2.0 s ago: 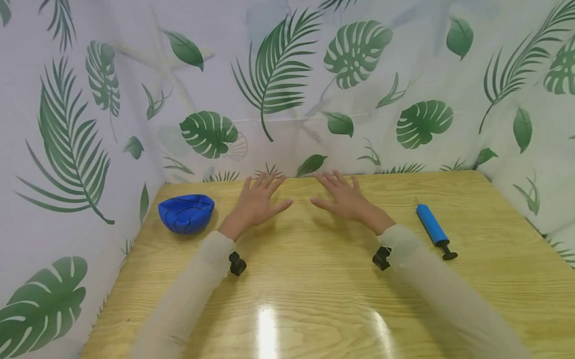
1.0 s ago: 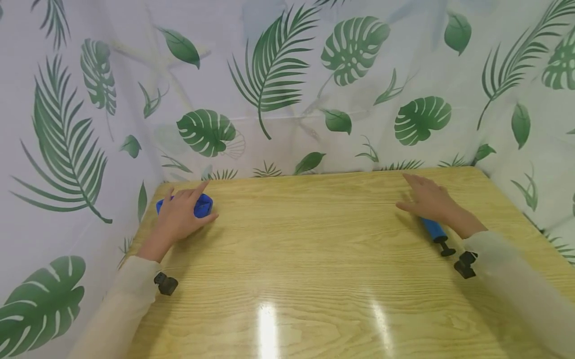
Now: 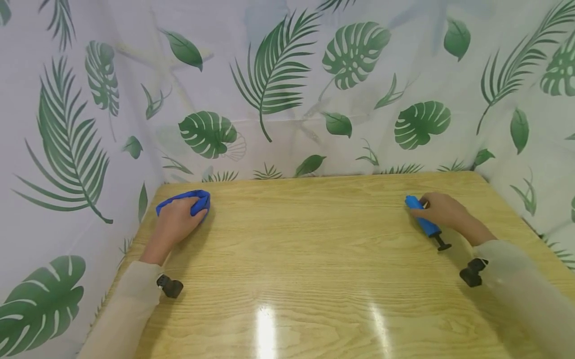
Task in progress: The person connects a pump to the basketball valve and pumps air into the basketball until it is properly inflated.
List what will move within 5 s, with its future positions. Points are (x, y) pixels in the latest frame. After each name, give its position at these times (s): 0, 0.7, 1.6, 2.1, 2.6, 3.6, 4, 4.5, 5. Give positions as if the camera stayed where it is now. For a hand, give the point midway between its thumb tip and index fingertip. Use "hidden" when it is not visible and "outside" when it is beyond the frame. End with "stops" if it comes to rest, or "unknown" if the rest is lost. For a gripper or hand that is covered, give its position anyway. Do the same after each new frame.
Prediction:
deflated blue basketball: (184, 206) (251, 179) (259, 174) (263, 175) (271, 182) (279, 187) (280, 186) (252, 183) (252, 191)
blue hand pump with black plunger: (424, 217) (345, 182) (302, 205) (308, 206) (313, 209) (315, 212) (315, 213) (293, 201) (292, 203)
left hand: (220, 203) (271, 178) (284, 178) (288, 183) (296, 192) (300, 201) (300, 201) (280, 192) (279, 197)
right hand: (414, 207) (345, 170) (304, 197) (308, 201) (312, 207) (315, 215) (314, 215) stops

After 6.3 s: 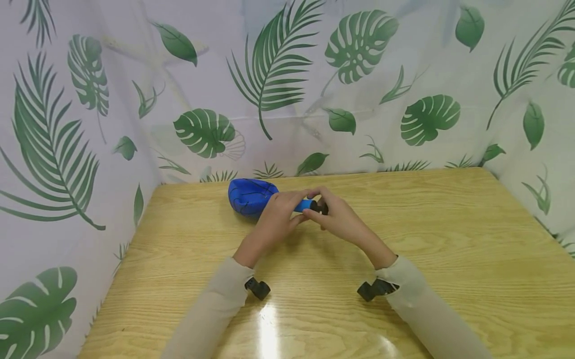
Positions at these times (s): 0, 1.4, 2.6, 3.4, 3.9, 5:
blue hand pump with black plunger: (296, 203) (287, 195) (281, 195) (291, 203) (282, 196) (291, 202)
left hand: (317, 202) (308, 192) (304, 192) (315, 201) (304, 192) (313, 199)
right hand: (313, 203) (351, 189) (349, 195) (321, 203) (352, 195) (328, 204)

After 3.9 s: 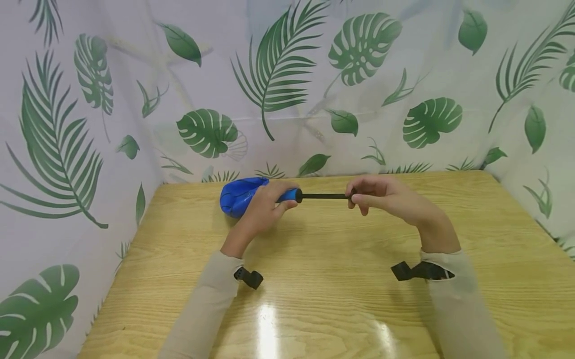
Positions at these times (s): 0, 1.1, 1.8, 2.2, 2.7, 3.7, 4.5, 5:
blue hand pump with black plunger: (284, 196) (293, 203) (290, 201) (294, 206) (281, 196) (295, 206) (280, 198) (287, 202)
left hand: (306, 193) (314, 200) (313, 199) (318, 205) (304, 194) (316, 204) (303, 194) (309, 198)
right hand: (354, 196) (330, 205) (333, 201) (321, 209) (347, 197) (324, 208) (343, 195) (341, 197)

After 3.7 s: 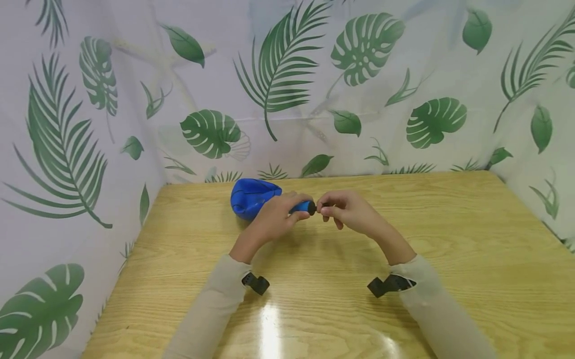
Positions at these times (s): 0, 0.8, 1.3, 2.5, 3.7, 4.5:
deflated blue basketball: (255, 198) (246, 200) (250, 200) (248, 200) (251, 200) (243, 199)
blue hand pump with black plunger: (297, 206) (283, 199) (289, 202) (286, 202) (295, 209) (280, 201)
left hand: (318, 204) (305, 195) (311, 198) (309, 199) (317, 208) (304, 198)
right hand: (326, 209) (346, 195) (344, 198) (345, 200) (321, 210) (341, 200)

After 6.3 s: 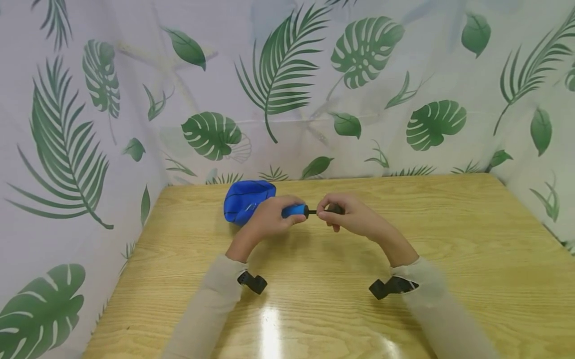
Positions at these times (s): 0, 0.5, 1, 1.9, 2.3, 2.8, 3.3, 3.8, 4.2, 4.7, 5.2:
blue hand pump with black plunger: (290, 209) (288, 207) (277, 200) (293, 211) (277, 201) (282, 204) (294, 212) (279, 201) (281, 203) (294, 210) (294, 212)
left hand: (313, 208) (310, 205) (300, 198) (314, 209) (301, 198) (305, 201) (316, 209) (303, 199) (304, 199) (315, 207) (317, 210)
right hand: (325, 212) (326, 212) (345, 202) (320, 215) (336, 204) (338, 202) (323, 215) (340, 204) (343, 201) (326, 212) (321, 215)

